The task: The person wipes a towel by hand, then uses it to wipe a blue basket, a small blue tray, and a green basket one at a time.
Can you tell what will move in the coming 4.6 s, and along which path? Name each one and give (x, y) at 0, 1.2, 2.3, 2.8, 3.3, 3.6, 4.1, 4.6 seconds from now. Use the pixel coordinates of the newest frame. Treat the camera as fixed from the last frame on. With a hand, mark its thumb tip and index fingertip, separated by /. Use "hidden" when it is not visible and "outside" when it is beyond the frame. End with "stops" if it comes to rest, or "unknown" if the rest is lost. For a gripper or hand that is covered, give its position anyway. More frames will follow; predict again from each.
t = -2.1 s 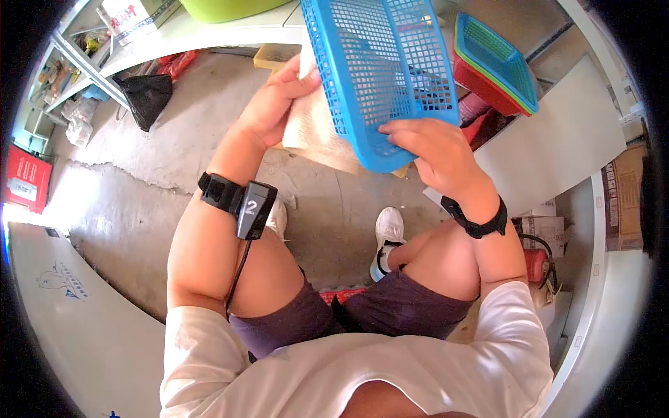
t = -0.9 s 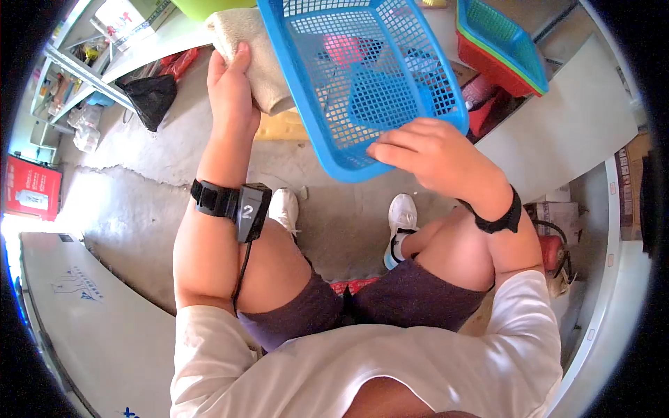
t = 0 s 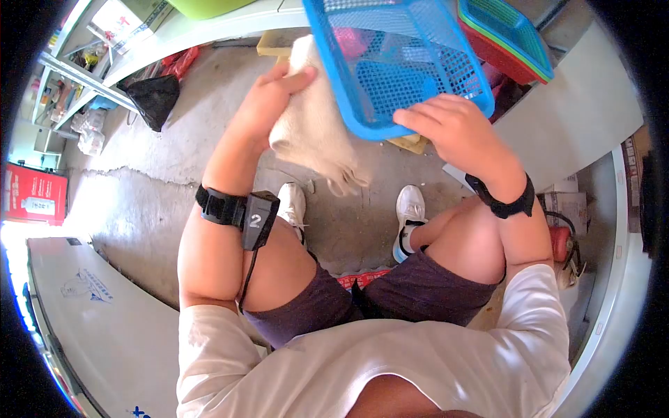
cream folded towel: (316, 125) (329, 31) (384, 67) (328, 80) (384, 171) (358, 150) (347, 125) (379, 175)
blue plastic basket: (397, 57) (318, 115) (305, 92) (349, 53) (389, 40) (399, 37) (417, 46) (395, 59)
left hand: (315, 71)/(318, 68) (267, 71)/(277, 64) (297, 75)/(305, 64) (309, 69)/(316, 55) (347, 102)/(374, 101) (325, 85)/(353, 90) (333, 88)/(342, 71) (339, 78)/(381, 86)
right hand: (423, 131)/(401, 116) (446, 192)/(420, 196) (417, 170)/(401, 167) (408, 136)/(390, 127) (401, 122)/(374, 102) (408, 115)/(370, 87) (417, 139)/(373, 100) (404, 156)/(349, 133)

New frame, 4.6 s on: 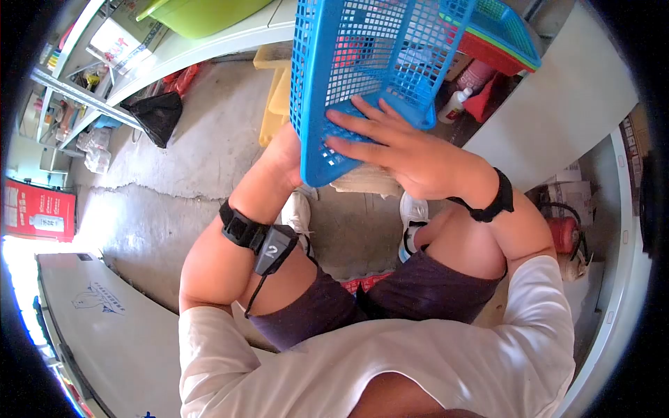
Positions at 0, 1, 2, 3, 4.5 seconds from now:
cream folded towel: (366, 180) (254, 108) (285, 93) (296, 93) (290, 129)
blue plastic basket: (371, 68) (333, 92) (388, 92) (370, 99) (370, 99)
blue plastic basket: (497, 25) (497, 25) (497, 25) (481, 2) (316, 77)
left hand: (321, 92)/(362, 94) (235, 98)/(241, 90) (255, 85)/(258, 83) (268, 81)/(272, 77) (276, 75)/(286, 58)
right hand: (389, 159)/(332, 143) (414, 116)/(398, 108) (432, 85)/(424, 80) (481, 29)/(490, 28) (388, 156)/(363, 148)

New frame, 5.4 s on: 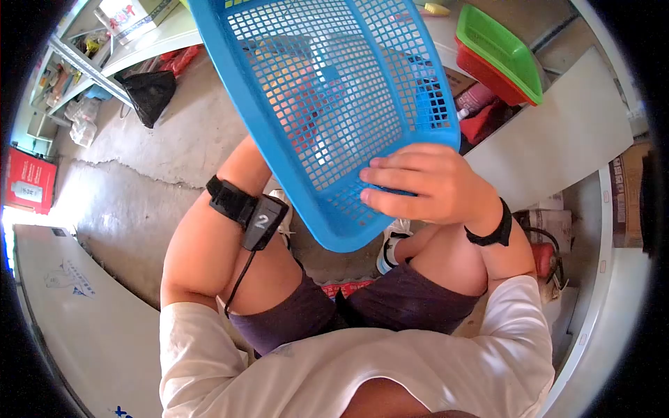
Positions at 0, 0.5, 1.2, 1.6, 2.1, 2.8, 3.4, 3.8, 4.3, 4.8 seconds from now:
cream folded towel: (329, 89) (312, 82) (342, 47) (368, 191) (338, 29) (397, 74) (311, 89) (285, 103) (242, 37) (317, 36)
blue plastic basket: (329, 104) (305, 119) (268, 136) (366, 85) (308, 117) (327, 101) (401, 71) (378, 86) (343, 117) (338, 120)
left hand: (321, 74)/(337, 69) (307, 64)/(328, 60) (305, 61)/(329, 58) (350, 93)/(371, 96) (251, 49)/(278, 41) (298, 73)/(324, 71) (314, 76)/(309, 53) (279, 65)/(281, 61) (240, 52)/(231, 37) (275, 68)/(286, 59)
right hand: (391, 198)/(371, 194) (381, 218)/(360, 214) (372, 237)/(360, 238) (398, 178)/(399, 164) (391, 217)/(386, 206) (396, 195)/(399, 183) (399, 140)/(381, 122) (397, 163)/(372, 148) (406, 194)/(378, 186) (416, 212)/(394, 202)

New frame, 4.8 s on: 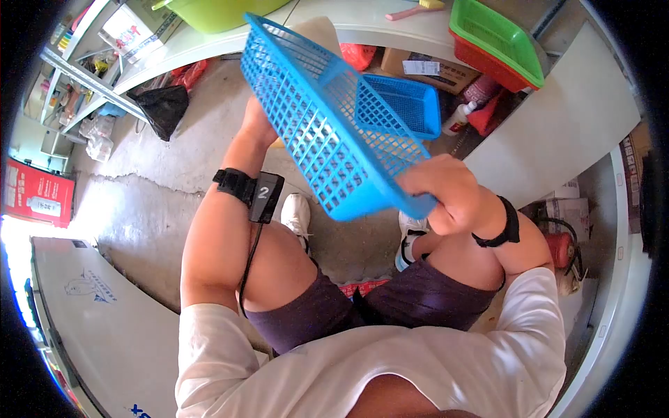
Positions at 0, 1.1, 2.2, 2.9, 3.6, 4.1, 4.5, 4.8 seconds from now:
cream folded towel: (316, 44) (246, 51) (399, 89) (347, 95) (335, 90) (317, 98) (323, 97) (325, 95)
blue plastic basket: (334, 120) (380, 100) (391, 174) (420, 117) (430, 141) (417, 176) (417, 176) (412, 171)
left hand: (279, 77)/(290, 68) (235, 64)/(217, 45) (354, 128)/(396, 108) (307, 97)/(312, 68) (307, 89)/(308, 66) (292, 91)/(293, 67) (296, 92)/(295, 69) (299, 92)/(300, 71)
right hand: (418, 203)/(393, 193) (409, 127)/(405, 112) (416, 102)/(393, 97) (427, 96)/(425, 86) (405, 110)/(403, 95) (451, 143)/(452, 132) (453, 164)/(455, 152) (445, 177)/(444, 170)

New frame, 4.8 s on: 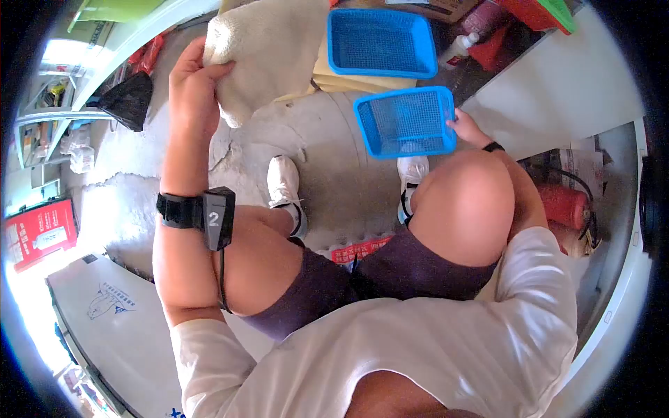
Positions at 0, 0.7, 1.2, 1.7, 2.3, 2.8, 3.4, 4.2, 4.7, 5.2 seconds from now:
cream folded towel: (267, 54) (238, 51) (241, 46) (245, 59) (238, 61) (238, 62) (222, 57) (283, 61) (204, 74) (204, 80)
blue plastic basket: (406, 122) (390, 40) (291, 83) stops
green plastic basket: (554, 14) (554, 14) (554, 14) outside outside hidden (201, 69) (276, 39) (217, 117) (247, 39)
left hand: (229, 62)/(226, 35) (202, 65)/(196, 39) (201, 62)/(196, 31) (194, 47)/(194, 28) (190, 50)/(191, 30) (183, 51)/(188, 34) (165, 73)/(186, 38) (248, 70)/(274, 52) (163, 52)/(182, 24) (175, 64)/(181, 35)
right hand: (446, 121)/(445, 113) (454, 47)/(465, 38) (458, 74)/(446, 59) outside outside unknown

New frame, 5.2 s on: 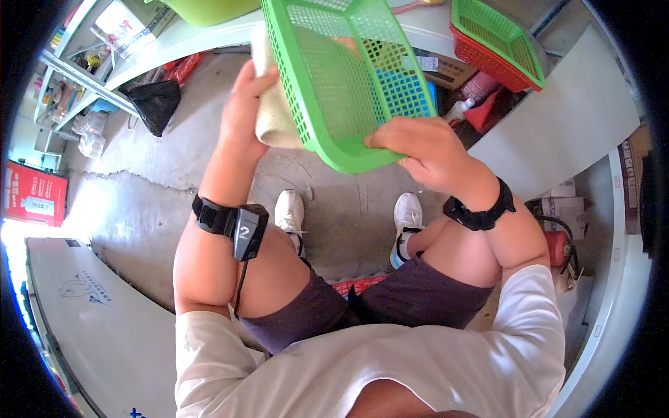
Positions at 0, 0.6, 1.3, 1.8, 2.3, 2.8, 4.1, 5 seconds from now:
cream folded towel: (287, 94) (339, 151) (253, 71) (299, 119) (229, 49) (256, 83) (270, 78) (266, 82)
green plastic basket: (350, 75) (377, 57) (356, 90) (381, 72) (337, 103) (359, 81) (387, 61) (367, 113)
left hand: (275, 73)/(277, 54) (320, 100)/(322, 75) (248, 64)/(240, 49) (285, 85)/(284, 71) (230, 64)/(211, 48) (254, 74)/(238, 47) (260, 67)/(260, 54) (242, 72)/(234, 65)
right hand: (399, 153)/(375, 141) (403, 131)/(386, 111) (389, 164)/(365, 156) (408, 138)/(389, 122) (408, 161)/(397, 143) (445, 154)/(437, 125) (424, 142)/(412, 107) (385, 122)/(392, 117)

